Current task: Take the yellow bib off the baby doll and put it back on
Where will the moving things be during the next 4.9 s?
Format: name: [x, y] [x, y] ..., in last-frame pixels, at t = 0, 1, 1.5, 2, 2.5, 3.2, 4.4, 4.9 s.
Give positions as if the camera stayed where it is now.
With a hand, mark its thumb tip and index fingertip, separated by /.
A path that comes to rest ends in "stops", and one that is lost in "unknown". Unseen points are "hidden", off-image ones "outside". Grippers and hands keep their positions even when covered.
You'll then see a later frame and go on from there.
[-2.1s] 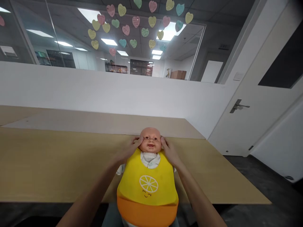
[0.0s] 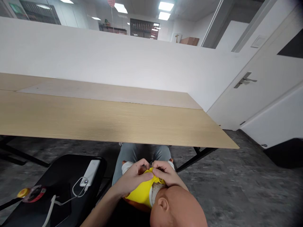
baby doll in white outfit: [173, 204] [174, 204] [174, 204] [173, 203] [173, 203] [172, 203] hidden [157, 192]
yellow bib with orange pocket: [143, 190] [144, 189] [144, 189] [144, 189] [143, 189] [143, 189] [137, 205] [179, 187]
left hand: [155, 175]/[150, 173] [156, 176]/[153, 181] [157, 178]/[155, 178] [157, 173]/[156, 183] [152, 177]/[158, 180] [152, 176]/[154, 179] unknown
right hand: [152, 170]/[156, 175] [154, 169]/[157, 175] [156, 166]/[159, 172] [155, 166]/[158, 172] [155, 165]/[158, 171] [159, 160]/[161, 167] [165, 151]/[160, 156] [182, 150]/[181, 155]

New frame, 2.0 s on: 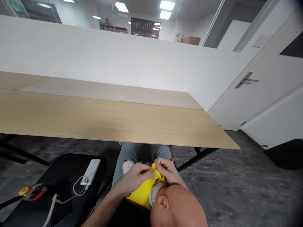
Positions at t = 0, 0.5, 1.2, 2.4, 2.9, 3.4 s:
baby doll in white outfit: [173, 203] [173, 203] [172, 203] hidden [157, 192] [145, 161]
yellow bib with orange pocket: [144, 189] [144, 189] [143, 189] [138, 204] [179, 187] [146, 197]
left hand: [158, 173]/[156, 183] [153, 177]/[158, 179] [152, 175]/[155, 178] unknown
right hand: [156, 166]/[159, 172] [156, 165]/[158, 171] [160, 159]/[161, 167] [166, 150]/[161, 156] [182, 150]/[182, 154] [162, 168]/[163, 144]

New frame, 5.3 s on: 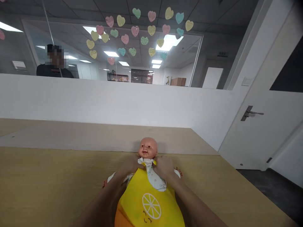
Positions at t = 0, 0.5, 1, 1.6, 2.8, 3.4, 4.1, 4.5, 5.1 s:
yellow bib with orange pocket: [148, 205] [147, 198] [147, 192] [138, 180] [147, 176] [147, 178] stops
right hand: [154, 164]/[156, 164] [153, 161]/[154, 158] [157, 149]/[157, 147] [161, 137]/[163, 132] [164, 155]/[161, 154] [161, 153]/[159, 154] [156, 151]/[154, 153] [159, 151]/[159, 155] [155, 157]/[152, 156]

